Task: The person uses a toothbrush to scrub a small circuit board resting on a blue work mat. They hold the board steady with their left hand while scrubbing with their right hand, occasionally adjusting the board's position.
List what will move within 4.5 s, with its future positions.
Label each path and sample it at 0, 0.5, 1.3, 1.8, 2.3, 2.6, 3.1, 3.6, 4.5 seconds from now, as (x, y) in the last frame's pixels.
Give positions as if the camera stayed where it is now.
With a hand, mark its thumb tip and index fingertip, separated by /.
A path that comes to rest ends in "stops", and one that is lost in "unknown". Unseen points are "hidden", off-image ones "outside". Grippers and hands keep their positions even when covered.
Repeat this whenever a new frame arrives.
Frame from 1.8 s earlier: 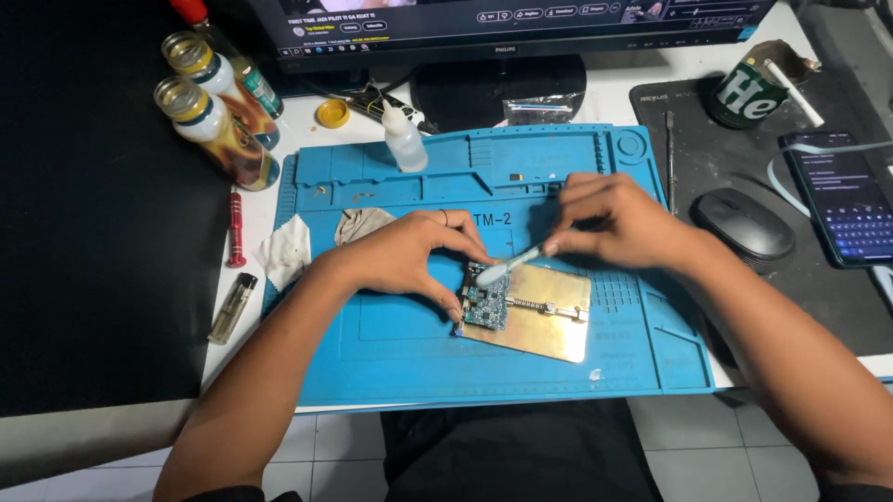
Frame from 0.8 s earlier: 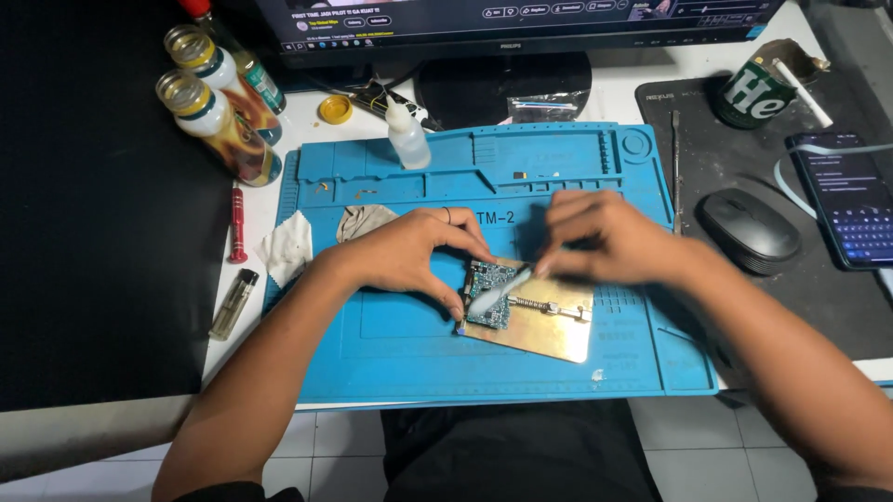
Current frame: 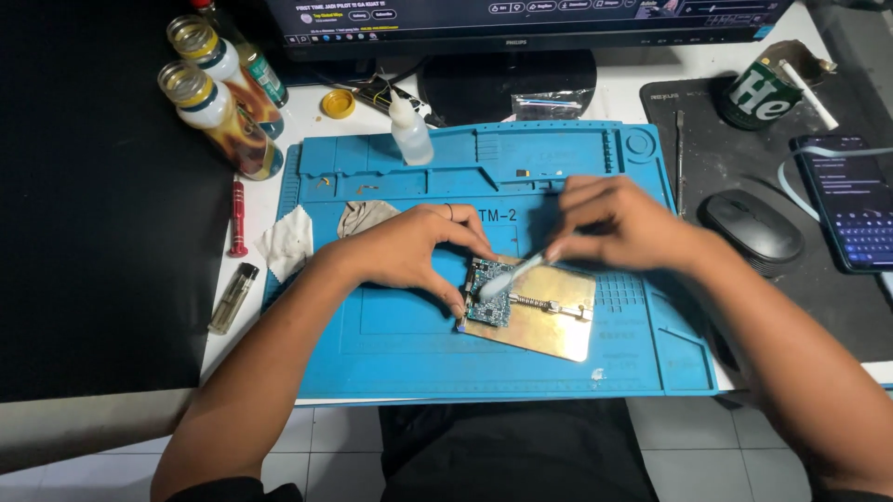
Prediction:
light blue toothbrush: (522, 269) (521, 268) (510, 282) (508, 283) (507, 285) (507, 284) (507, 285) (507, 285) (518, 270)
right hand: (539, 265)/(553, 261) (538, 263)/(550, 258) (527, 274)/(539, 266) (527, 274)/(538, 266) (526, 277)/(538, 267) (526, 276)/(536, 267) (525, 274)/(537, 267) (525, 276)/(538, 267) (536, 264)/(549, 261)

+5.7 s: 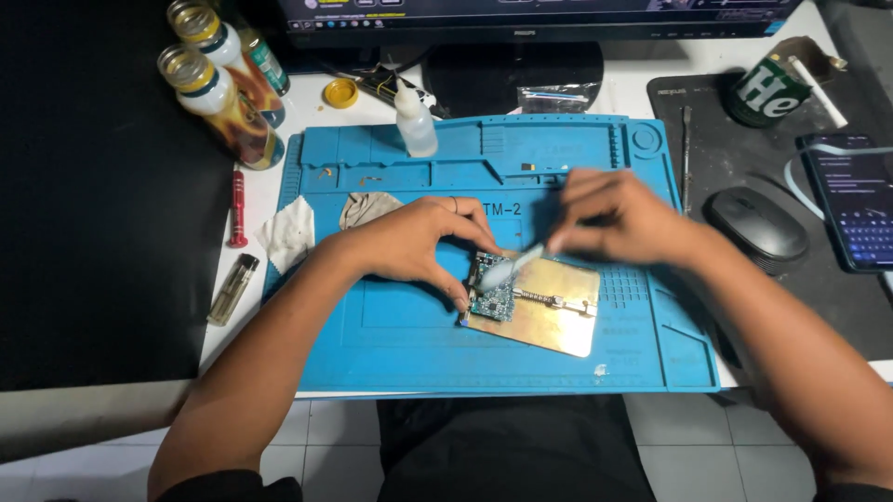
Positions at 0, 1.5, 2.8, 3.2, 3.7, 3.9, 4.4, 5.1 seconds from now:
light blue toothbrush: (522, 261) (507, 295) (513, 278) (514, 278) (523, 254) (517, 282) (517, 301) (533, 259)
right hand: (544, 253)/(559, 253) (531, 271)/(543, 269) (538, 261)/(542, 257) (540, 260)/(551, 263) (547, 252)/(563, 252) (541, 265)/(557, 265) (539, 272)/(555, 270) (556, 252)/(571, 249)

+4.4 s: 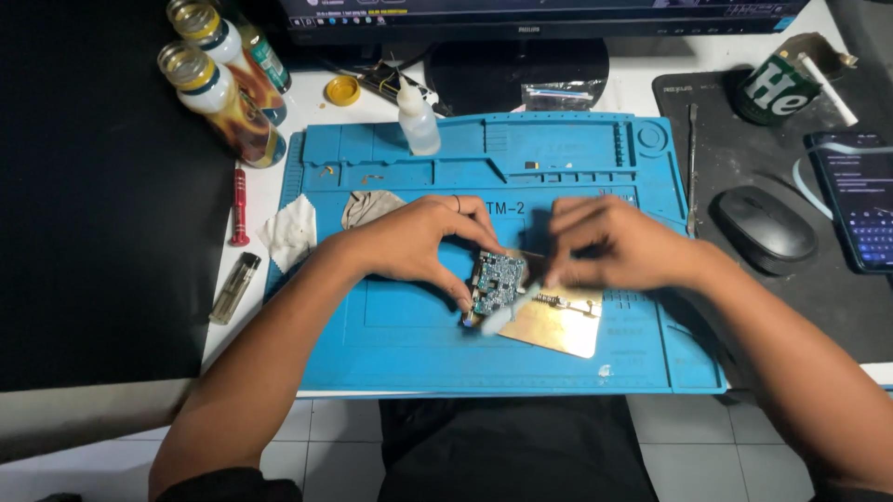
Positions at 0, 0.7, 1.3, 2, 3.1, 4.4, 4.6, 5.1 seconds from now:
light blue toothbrush: (520, 303) (536, 260) (521, 276) (524, 276) (529, 252) (517, 279) (527, 254) (519, 267)
right hand: (543, 274)/(559, 271) (560, 254)/(575, 251) (548, 265)/(563, 265) (546, 264)/(564, 262) (553, 250)/(570, 249) (538, 267)/(551, 265) (546, 252)/(559, 252) (542, 259)/(557, 260)

